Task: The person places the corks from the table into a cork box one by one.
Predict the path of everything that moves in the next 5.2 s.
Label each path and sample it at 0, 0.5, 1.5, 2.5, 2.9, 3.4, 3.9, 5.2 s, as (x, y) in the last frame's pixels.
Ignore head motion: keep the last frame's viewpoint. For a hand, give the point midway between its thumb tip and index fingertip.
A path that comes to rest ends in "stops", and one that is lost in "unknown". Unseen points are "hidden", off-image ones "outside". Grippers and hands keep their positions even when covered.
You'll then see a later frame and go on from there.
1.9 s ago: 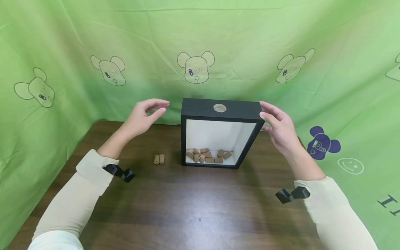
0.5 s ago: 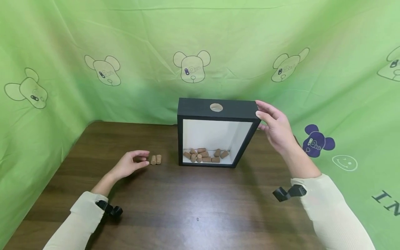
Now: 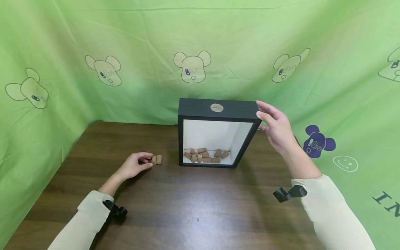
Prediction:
tan wine cork: (154, 160) (154, 160) (150, 157) (149, 145) (152, 138) (156, 121) (161, 105) (210, 100)
left hand: (163, 160) (165, 159) (160, 158) (161, 145) (165, 137) (169, 121) (175, 104) (223, 98)

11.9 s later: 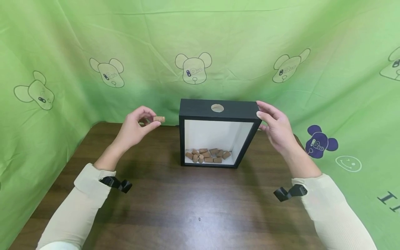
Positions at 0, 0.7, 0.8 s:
tan wine cork: (159, 119) (174, 97) (179, 96)
left hand: (168, 120) (183, 96) (189, 94)

